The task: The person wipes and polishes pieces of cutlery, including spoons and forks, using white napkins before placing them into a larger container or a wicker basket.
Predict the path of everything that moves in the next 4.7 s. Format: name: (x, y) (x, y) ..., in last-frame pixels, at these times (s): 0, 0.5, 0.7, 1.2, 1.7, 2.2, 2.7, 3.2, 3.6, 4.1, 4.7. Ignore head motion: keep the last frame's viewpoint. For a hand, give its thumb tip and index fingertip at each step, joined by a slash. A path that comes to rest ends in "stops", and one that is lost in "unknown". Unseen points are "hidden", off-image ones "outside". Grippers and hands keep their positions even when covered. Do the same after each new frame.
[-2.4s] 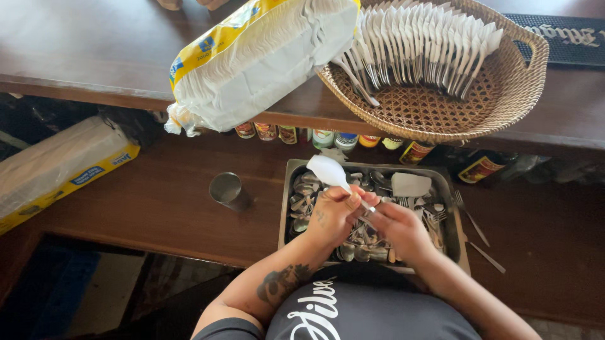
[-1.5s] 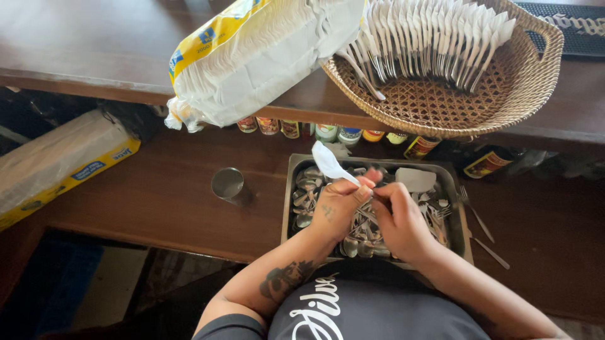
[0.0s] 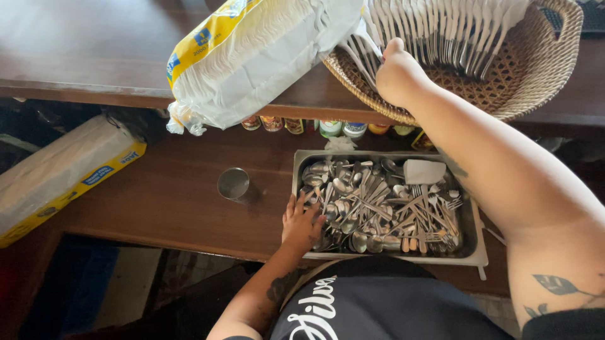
napkin-wrapped cutlery set: (374, 49) (372, 56) (372, 76) stops
left hand: (324, 219)/(318, 206) (325, 219)/(319, 206) (325, 220)/(317, 204) (325, 215)/(314, 191) (325, 217)/(316, 195) stops
right hand: (386, 76)/(392, 62) (375, 83)/(387, 69) (380, 77)/(396, 68) (431, 185)/(428, 180) (419, 179)/(419, 167) (420, 175)/(421, 167) (420, 173)/(421, 167) (420, 174)/(422, 168) stops

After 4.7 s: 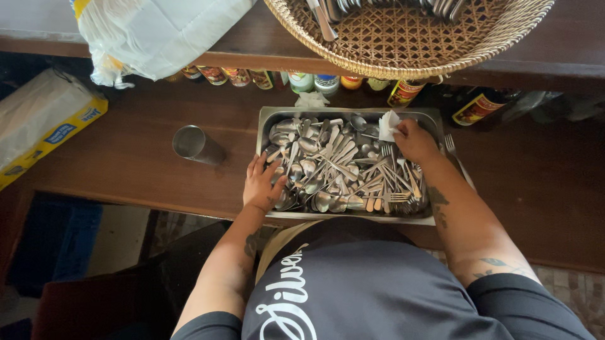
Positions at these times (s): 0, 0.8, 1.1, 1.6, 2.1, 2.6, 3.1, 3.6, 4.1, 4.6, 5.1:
white paper napkin: (389, 127) (403, 111) (344, 160) (360, 166) (358, 182) (357, 183) (355, 182) (354, 184) (353, 186) (346, 182) (308, 153)
left hand: (286, 178)/(280, 162) (295, 170)/(290, 156) (327, 150)/(333, 129) (359, 186)/(328, 139) (338, 179)/(317, 131) (335, 181)/(319, 133) (334, 185)/(316, 135) (334, 186)/(313, 135) (332, 186)/(314, 134) (340, 178)/(343, 156) (306, 162)/(301, 140)
right hand: (394, 135)/(401, 128) (408, 127)/(413, 124) (373, 179)/(362, 175) (363, 171)/(363, 152) (368, 171)/(370, 159) (368, 172)/(369, 158) (368, 170)/(368, 158) (364, 173)/(366, 159) (364, 173)/(365, 160) (353, 179)/(354, 164) (377, 156)/(371, 145)

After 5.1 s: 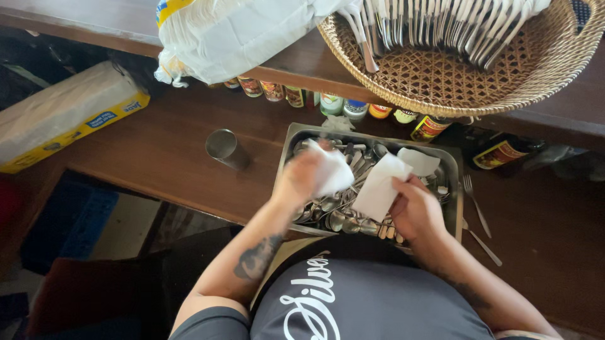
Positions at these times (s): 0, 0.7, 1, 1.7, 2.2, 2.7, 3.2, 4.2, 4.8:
white paper napkin: (331, 170) (364, 180) (360, 180) (366, 188) (365, 197) (360, 190) (360, 171) (317, 174) (283, 182)
white paper napkin: (381, 187) (381, 199) (385, 197) (386, 207) (385, 210) (398, 200) (385, 206) (437, 170) (410, 160)
left hand: (329, 178)/(326, 157) (355, 174)/(379, 165) (356, 176)/(372, 165) (359, 183)/(377, 171) (355, 182)/(375, 179) (350, 181)/(352, 156) (357, 177)/(356, 145) (304, 174)/(308, 157) (267, 180)/(267, 162)
right hand: (397, 181)/(392, 170) (379, 191)/(379, 179) (388, 189)/(386, 176) (381, 195)/(379, 184) (378, 194)/(381, 184) (392, 185)/(393, 173) (381, 197)/(384, 180) (436, 163)/(442, 151) (417, 156)/(417, 141)

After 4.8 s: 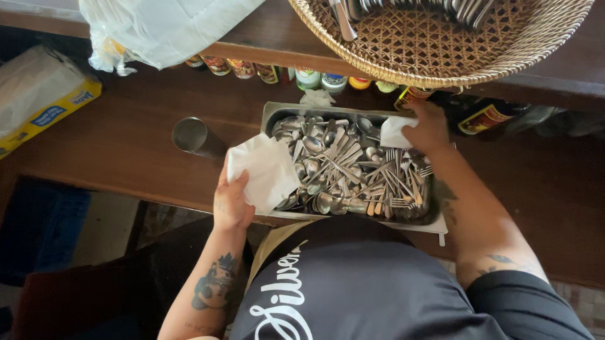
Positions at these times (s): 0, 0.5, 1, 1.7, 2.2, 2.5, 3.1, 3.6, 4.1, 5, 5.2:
white paper napkin: (264, 172) (275, 176) stops
white paper napkin: (399, 131) (404, 123) (404, 123) (404, 123) (394, 127) (387, 124) (317, 119) (320, 133) stops
small stack of white napkins: (393, 137) (393, 137) (393, 137) (393, 137) (393, 132) (386, 127) (315, 121) (319, 137) stops
steel fork: hidden hidden (466, 164) (423, 122) (399, 125) (390, 128) (303, 128) (323, 138) stops
steel spoon: hidden hidden hidden hidden hidden hidden hidden hidden hidden (436, 122) (420, 133)
left hand: (246, 171)/(244, 151) (258, 177)/(258, 163) (260, 179)/(263, 166) stops
right hand: (406, 127)/(405, 110) (438, 142)/(441, 137) (465, 170)/(466, 170) (432, 125)/(430, 122) (394, 144)/(394, 123) (396, 133)/(392, 123) (316, 139)/(312, 133) (397, 134)/(397, 129) (392, 133)/(391, 130) (421, 152)/(437, 124) (398, 163)/(405, 157)

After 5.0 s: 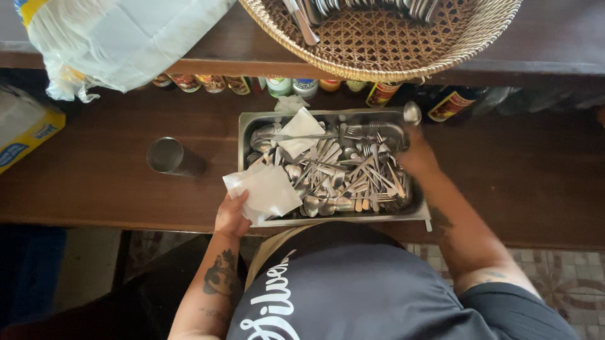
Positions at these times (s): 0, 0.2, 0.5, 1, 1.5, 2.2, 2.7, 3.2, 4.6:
white paper napkin: (264, 192) (263, 190) (256, 190) (255, 191) (257, 194) (257, 193) (258, 188) (271, 166) (298, 195)
steel spoon: (412, 121) (398, 133) (388, 120) (450, 121) (448, 140) (409, 164) (426, 166) (337, 174) (314, 201)
steel fork: hidden hidden hidden hidden hidden (379, 184) (383, 233) (341, 200) (321, 210)
steel fork: hidden hidden hidden (423, 159) (425, 178) (430, 220) stops
left hand: (246, 191)/(249, 178) (246, 191)/(248, 178) (245, 193)/(246, 179) (241, 193)/(241, 182) (241, 194)/(242, 182) (239, 194)/(241, 183) (254, 191)/(260, 173) (260, 166)/(270, 149) (251, 156)/(295, 149)
right hand: (401, 151)/(413, 124) (380, 164)/(386, 157) (382, 151)/(381, 138) (449, 149)/(453, 143) (469, 164)/(460, 153) (401, 181)/(404, 176) (419, 185)/(415, 179) (343, 192)/(331, 185) (327, 224)/(311, 210)

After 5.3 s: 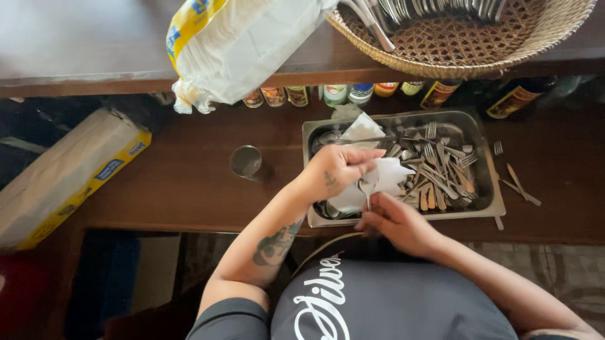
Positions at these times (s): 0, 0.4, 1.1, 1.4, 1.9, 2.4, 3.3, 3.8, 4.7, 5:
white paper napkin: (376, 184) (370, 180) (374, 161) (384, 164) (395, 170) (398, 172) (376, 163) (372, 146) (364, 134) (368, 136)
steel spoon: (367, 192) (371, 189) (382, 181) (394, 178) (396, 176) (400, 178) (382, 170) (383, 158) (383, 148) (388, 152)
steel fork: (368, 198) (372, 196) (386, 191) (397, 185) (398, 183) (402, 184) (384, 174) (387, 162) (388, 153) (394, 157)
left hand: (372, 166)/(381, 154) (372, 167)/(381, 141) (377, 145)/(374, 108) (380, 151)/(385, 112) (388, 149)/(397, 137) (385, 206)/(389, 191) (377, 157)/(381, 161) (372, 141)/(376, 134) (377, 142)/(382, 130) (381, 148)/(387, 139)
right hand: (370, 212)/(366, 210) (389, 166)/(397, 152) (399, 179)/(378, 158) (394, 147)/(399, 138) (398, 142)/(406, 138) (402, 148)/(408, 140) (385, 189)/(380, 176) (395, 181)/(397, 156) (401, 166)/(399, 174) (416, 169)/(414, 185)

